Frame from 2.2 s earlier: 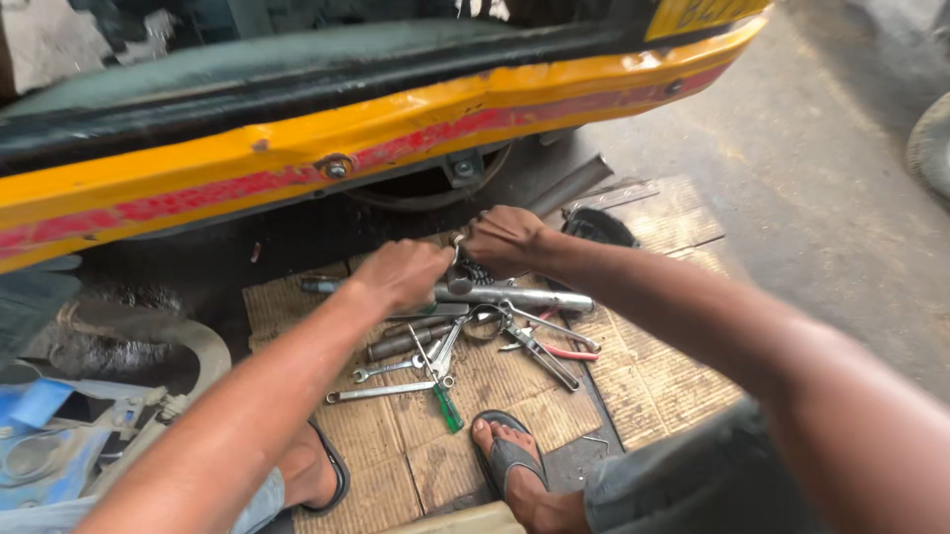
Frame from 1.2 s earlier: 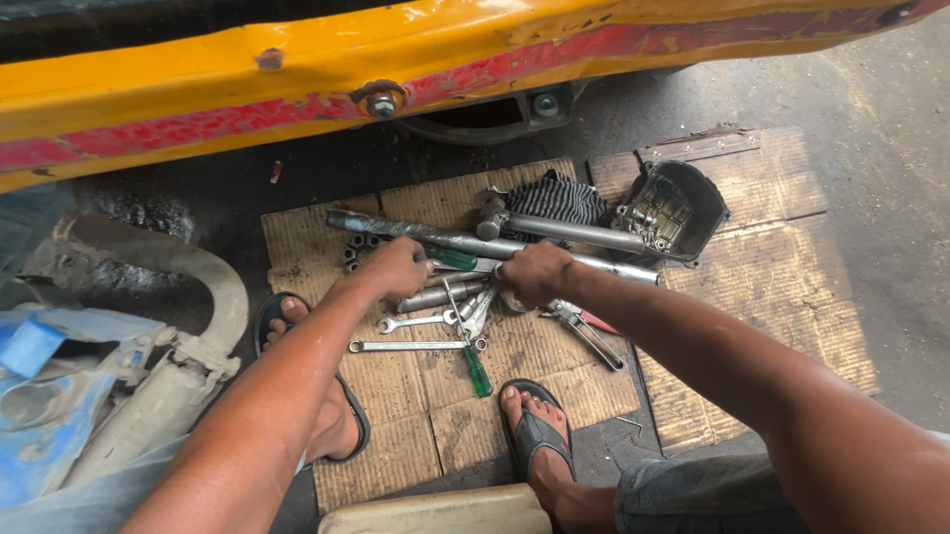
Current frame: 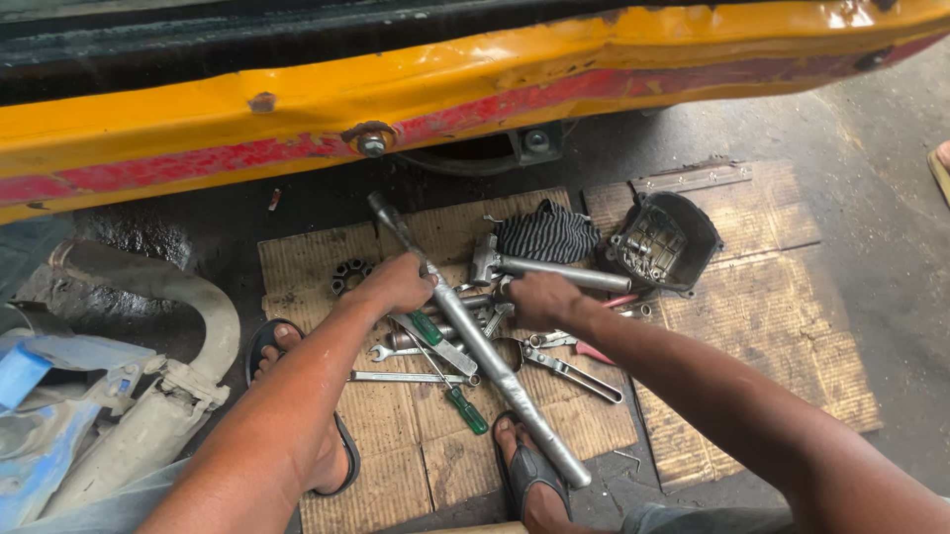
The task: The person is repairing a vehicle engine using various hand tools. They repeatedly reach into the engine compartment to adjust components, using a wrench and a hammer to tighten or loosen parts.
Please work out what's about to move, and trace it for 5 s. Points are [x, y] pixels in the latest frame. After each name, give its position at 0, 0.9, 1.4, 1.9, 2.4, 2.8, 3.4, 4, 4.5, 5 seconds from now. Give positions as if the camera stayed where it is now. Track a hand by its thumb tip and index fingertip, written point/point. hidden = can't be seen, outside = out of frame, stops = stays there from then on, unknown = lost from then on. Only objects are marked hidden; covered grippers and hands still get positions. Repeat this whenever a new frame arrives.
long steel pipe: [478, 341] [455, 358] [455, 358] hidden hidden hidden hidden hidden hidden hidden
silver ring spanner: hidden [453, 291] [443, 285] hidden outside outside outside outside outside outside
L-shaped hex key: hidden [392, 257] [241, 158] hidden outside outside outside outside outside outside
left hand: [432, 280]/[421, 276] [411, 256]/[394, 246] [321, 96]/[319, 141] unknown
right hand: [516, 311]/[515, 310] [446, 285]/[461, 288] [338, 210]/[363, 204] unknown

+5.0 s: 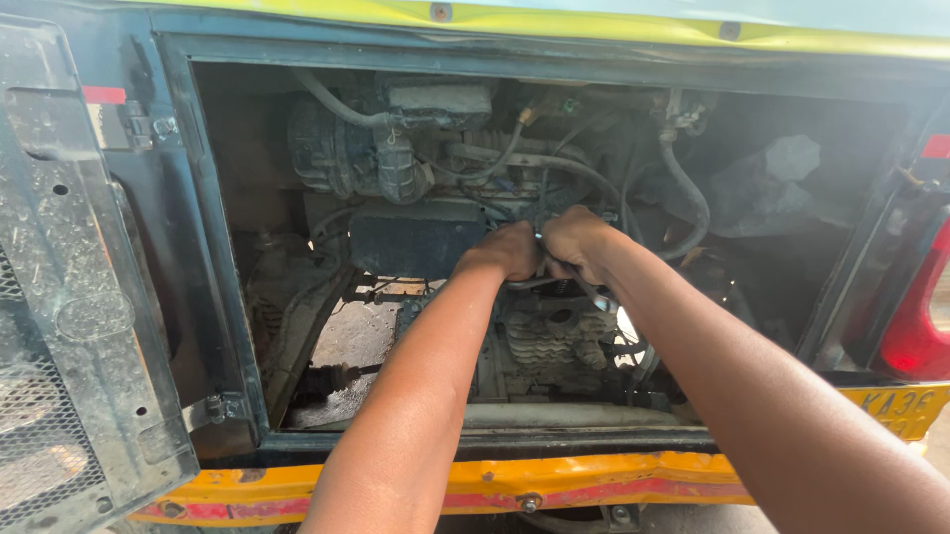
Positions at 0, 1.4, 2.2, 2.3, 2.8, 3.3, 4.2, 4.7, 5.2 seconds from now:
silver ring spanner: [583, 283] [600, 261] [593, 252] [592, 244] [601, 247] [602, 238] [609, 233] [606, 228] [591, 220]
left hand: [536, 259]/[527, 251] [541, 238]/[527, 233] [540, 243]/[529, 242] [543, 239]/[531, 242] [538, 246]/[530, 237] [542, 239]/[528, 235] [535, 241]/[535, 241] [539, 220]/[519, 230] [535, 228]/[516, 230]
right hand: [542, 236]/[535, 247] [594, 273]/[609, 270] [585, 255]/[604, 238] [585, 252]/[599, 237] [590, 258]/[606, 241] [589, 239]/[604, 231] [573, 236]/[600, 228] [571, 235]/[599, 224] [567, 221]/[585, 216]

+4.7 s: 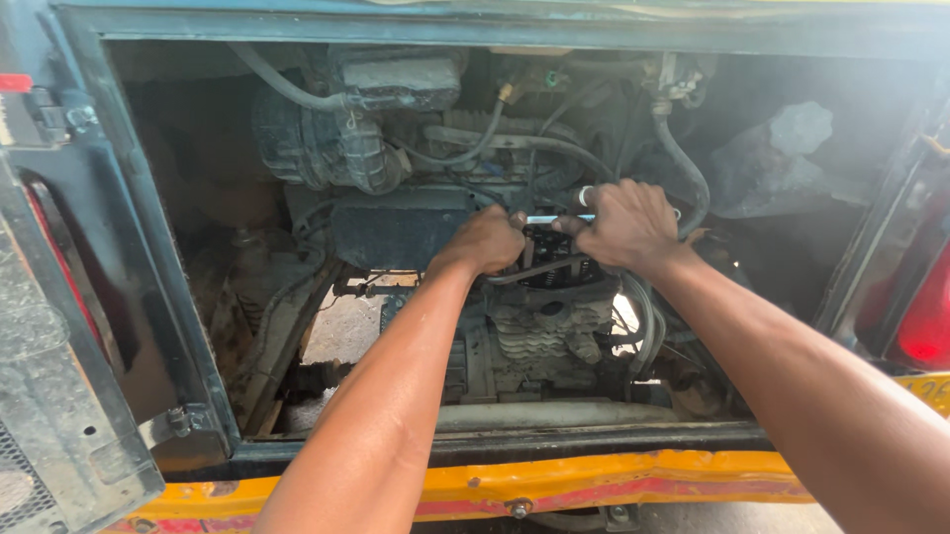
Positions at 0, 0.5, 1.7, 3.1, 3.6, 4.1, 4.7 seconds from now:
silver ring spanner: [594, 218] [578, 210] [591, 427] outside hidden hidden hidden
L-shaped hex key: [524, 228] [522, 229] [523, 427] outside hidden hidden hidden
left hand: [522, 212]/[503, 223] [519, 221]/[501, 223] [504, 359]/[520, 392] outside outside outside outside
right hand: [555, 227]/[587, 214] [552, 212]/[573, 206] [569, 425]/[579, 416] outside outside outside [562, 504]/[552, 515]

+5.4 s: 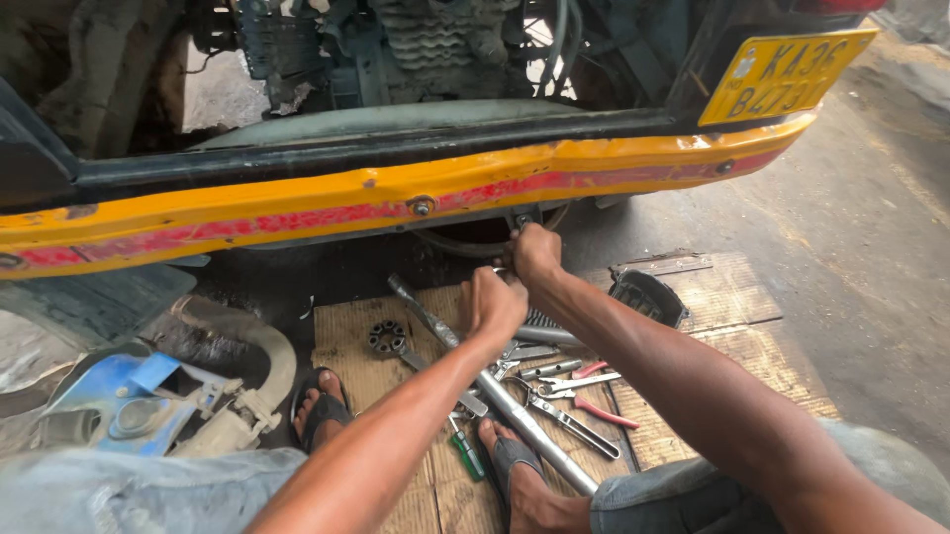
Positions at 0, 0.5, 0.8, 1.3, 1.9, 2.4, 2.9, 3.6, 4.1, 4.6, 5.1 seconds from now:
large green-handled screwdriver: [438, 318] [439, 309] [430, 315] [434, 307] [437, 292] [434, 175] outside outside outside outside outside
small silver spanner: [502, 270] [463, 302] [447, 301] [445, 294] [443, 273] [437, 273] outside outside outside outside outside
left hand: [517, 281]/[505, 285] [448, 324]/[436, 298] [443, 332]/[429, 305] [444, 324]/[438, 300] [446, 310]/[433, 287] [426, 292]/[426, 275] outside outside outside outside outside
right hand: [523, 229]/[514, 236] [483, 293]/[487, 291] [463, 301]/[458, 292] [468, 303]/[455, 299] [479, 282]/[477, 282] [454, 273]/[459, 267] [470, 18]/[465, 42] outside outside outside outside

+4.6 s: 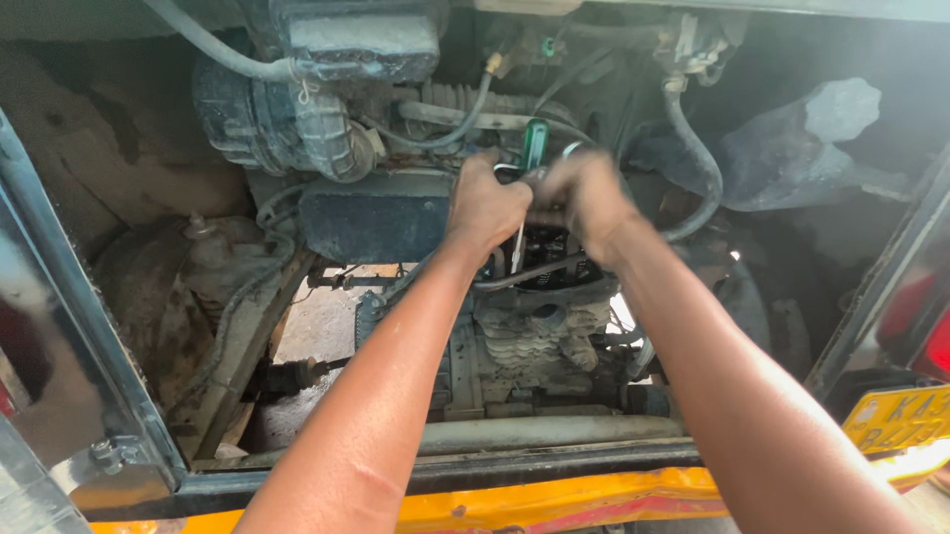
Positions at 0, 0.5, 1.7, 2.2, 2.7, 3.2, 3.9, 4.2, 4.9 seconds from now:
large green-handled screwdriver: [531, 163] [530, 200] [563, 187] [560, 177] [543, 192] [540, 189] [531, 182] [546, 182] [537, 183]
small silver spanner: [506, 169] [492, 174] [540, 221] [532, 207] hidden hidden hidden [474, 248] [485, 255]
left hand: [542, 176]/[504, 159] [517, 186]/[498, 182] [535, 243]/[519, 210] [527, 223]/[514, 197] [519, 219]/[507, 198] [513, 219]/[499, 198] [510, 211]/[488, 207] [474, 245]/[473, 249] [497, 269]/[498, 252]
right hand: [547, 170]/[536, 171] [543, 107]/[529, 124] [562, 142]/[574, 144] [615, 116]/[593, 127] [582, 111]/[570, 125] [541, 123]/[549, 124] [539, 115]/[533, 130] [598, 98]/[587, 106] [564, 89]/[568, 93]

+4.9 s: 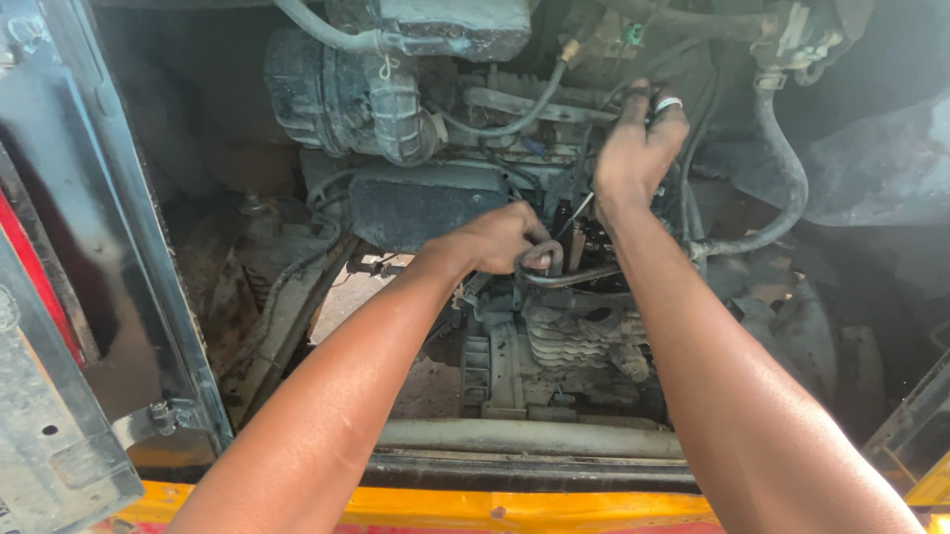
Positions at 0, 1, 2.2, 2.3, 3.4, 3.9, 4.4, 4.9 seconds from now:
large green-handled screwdriver: [600, 181] [598, 157] [593, 159] [593, 158] [581, 162] [586, 163] [582, 163] [579, 167]
right hand: [643, 81]/[643, 87] [581, 108]/[593, 108] [562, 113]/[582, 114] [560, 114]/[580, 114] [549, 131]/[570, 121] [541, 129]/[569, 121] [540, 131]/[566, 124] [545, 138]/[563, 124]

